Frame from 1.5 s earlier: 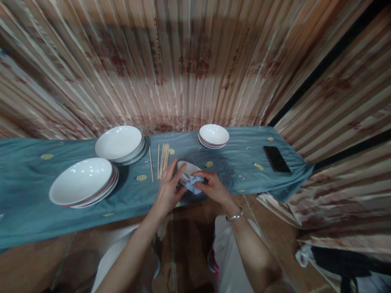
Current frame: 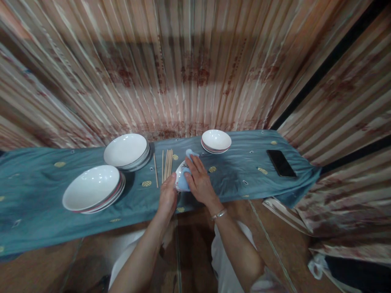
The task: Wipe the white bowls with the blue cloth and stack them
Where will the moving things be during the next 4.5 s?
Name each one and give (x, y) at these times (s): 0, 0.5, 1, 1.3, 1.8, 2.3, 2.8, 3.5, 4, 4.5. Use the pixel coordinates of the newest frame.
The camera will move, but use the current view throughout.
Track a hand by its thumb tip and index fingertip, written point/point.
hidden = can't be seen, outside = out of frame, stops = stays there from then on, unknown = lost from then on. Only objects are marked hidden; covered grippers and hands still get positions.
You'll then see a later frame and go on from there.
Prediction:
small white floral bowl: (181, 173) (182, 176) (177, 178) (177, 177) (177, 174) (177, 174) (186, 173) (192, 181) (191, 179) (177, 177)
blue cloth: (185, 176) (191, 173) (190, 172) (188, 175) (186, 181) (189, 172) (189, 167) (193, 175) (202, 167) (194, 171)
left hand: (177, 172)/(182, 171) (172, 172)/(179, 170) (165, 173)/(172, 167) (164, 175)/(172, 168) (165, 173)/(173, 167) (168, 175)/(176, 169) (178, 171)/(183, 174) (188, 178)/(191, 186) (179, 176)/(186, 180) (162, 174)/(169, 167)
right hand: (186, 174)/(184, 159) (194, 164)/(190, 158) (193, 170)/(192, 163) (188, 177)/(193, 168) (182, 191)/(192, 174) (182, 194)/(181, 177) (181, 189)/(178, 171) (196, 173)/(192, 160) (204, 164)/(196, 161) (195, 173)/(192, 166)

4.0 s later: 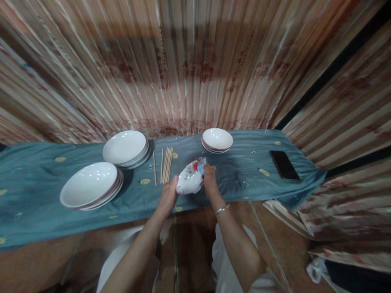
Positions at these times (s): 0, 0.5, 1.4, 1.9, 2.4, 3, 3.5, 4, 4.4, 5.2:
small white floral bowl: (189, 179) (176, 176) (175, 171) (175, 167) (179, 171) (183, 175) (188, 176) (182, 174) (176, 176) (173, 173)
blue cloth: (202, 167) (193, 171) (183, 181) (180, 169) (185, 165) (182, 172) (199, 166) (198, 169) (193, 174) (185, 177)
left hand: (177, 175)/(185, 180) (160, 172)/(168, 166) (161, 170)/(169, 163) (166, 169)/(175, 169) unknown
right hand: (203, 164)/(195, 161) (194, 173)/(192, 165) (180, 188)/(189, 172) (178, 194)/(170, 180) (180, 187)/(172, 176) (185, 176)/(179, 163) (199, 165)/(193, 160) (198, 167)/(192, 163) (192, 175)/(192, 166) (179, 190)/(187, 173)

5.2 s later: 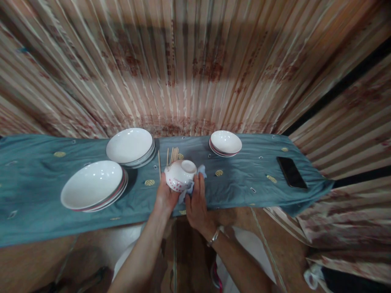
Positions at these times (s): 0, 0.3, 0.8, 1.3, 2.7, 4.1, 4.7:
small white floral bowl: (180, 175) (180, 174) (183, 172) (194, 171) (198, 180) (184, 179) (184, 179)
blue cloth: (194, 181) (196, 178) (191, 179) (191, 175) (210, 173) (208, 177) (196, 180)
left hand: (165, 171)/(174, 163) (165, 172)/(174, 165) (170, 171)/(180, 170) (176, 174)/(183, 176) (187, 177)/(191, 185) (166, 172)/(176, 165) (171, 171)/(181, 168)
right hand: (187, 194)/(197, 177) (185, 199)/(190, 181) (182, 202)/(179, 186) (184, 198)/(176, 185) (211, 169)/(204, 163) (211, 176)/(206, 172) (194, 189)/(194, 173)

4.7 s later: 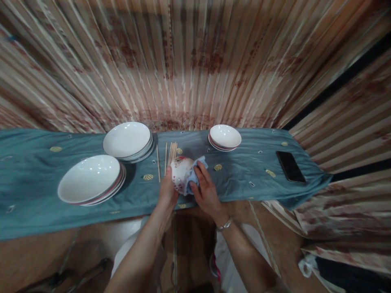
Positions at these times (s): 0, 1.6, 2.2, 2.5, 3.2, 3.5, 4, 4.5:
small white floral bowl: (182, 173) (185, 174) stops
blue cloth: (195, 174) (195, 179) (198, 183) (196, 183) (199, 178) (200, 179) (201, 181) (202, 186)
left hand: (170, 165)/(180, 162) (173, 163)/(182, 165) (173, 164)/(181, 165) (173, 164)/(183, 166) (183, 167)/(188, 180) (183, 167)/(189, 177) (178, 166)/(185, 170) (174, 165)/(181, 166)
right hand: (192, 183)/(192, 167) (195, 185)/(197, 168) (198, 187)/(196, 177) (198, 191)/(193, 177) (200, 183)/(199, 168) (199, 181)/(203, 166) (196, 182)/(203, 173) (198, 185)/(201, 183)

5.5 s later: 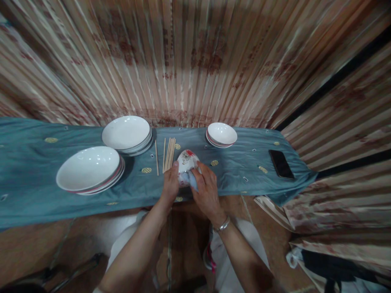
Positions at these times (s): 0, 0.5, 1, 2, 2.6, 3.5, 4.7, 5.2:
small white floral bowl: (187, 164) (188, 168) (188, 167) (182, 167) (189, 163) (199, 169) (221, 136) (226, 128)
blue cloth: (189, 178) (202, 167) (202, 161) (199, 171) (207, 168) (218, 178) (228, 164) (228, 154)
left hand: (181, 159)/(185, 170) (185, 161)/(189, 170) (181, 160)/(186, 166) (166, 158)/(174, 156) (194, 164)/(189, 162) (203, 186)/(206, 186) (209, 143)/(204, 134) (215, 135)/(207, 123)
right hand: (194, 182)/(189, 170) (199, 168)/(199, 157) (199, 158)/(196, 154) (199, 169)/(196, 163) (207, 169)/(203, 162) (212, 166)/(209, 165) (235, 152)/(230, 149) (235, 146)/(236, 139)

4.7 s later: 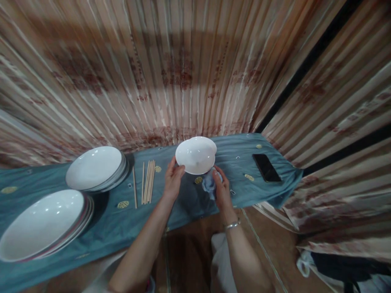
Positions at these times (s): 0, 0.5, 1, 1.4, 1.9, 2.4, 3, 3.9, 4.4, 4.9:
small white floral bowl: (195, 156) (201, 145) (202, 144) (202, 146) stops
blue cloth: (210, 184) (209, 172) (208, 170) (207, 169) (204, 170) (203, 171) (189, 189) (96, 245) (84, 249) (77, 255)
large white shallow bowl: (42, 225) (42, 225) (42, 225) (42, 225) (42, 225) (42, 225) (42, 225) (42, 225) (51, 224) (36, 223)
left hand: (185, 166)/(179, 155) (192, 154)/(183, 143) (192, 150)/(189, 142) (190, 152)/(187, 145) (190, 151)/(190, 144) (191, 150)/(186, 142) (173, 189)/(165, 175) unknown
right hand: (213, 171)/(210, 166) (213, 163)/(215, 154) (212, 159)/(215, 151) (209, 158)/(214, 149) (202, 161)/(214, 153) (200, 165)/(215, 155) (183, 184)/(192, 168) (73, 236)/(86, 204) (63, 242)/(71, 208) (52, 247)/(71, 205)

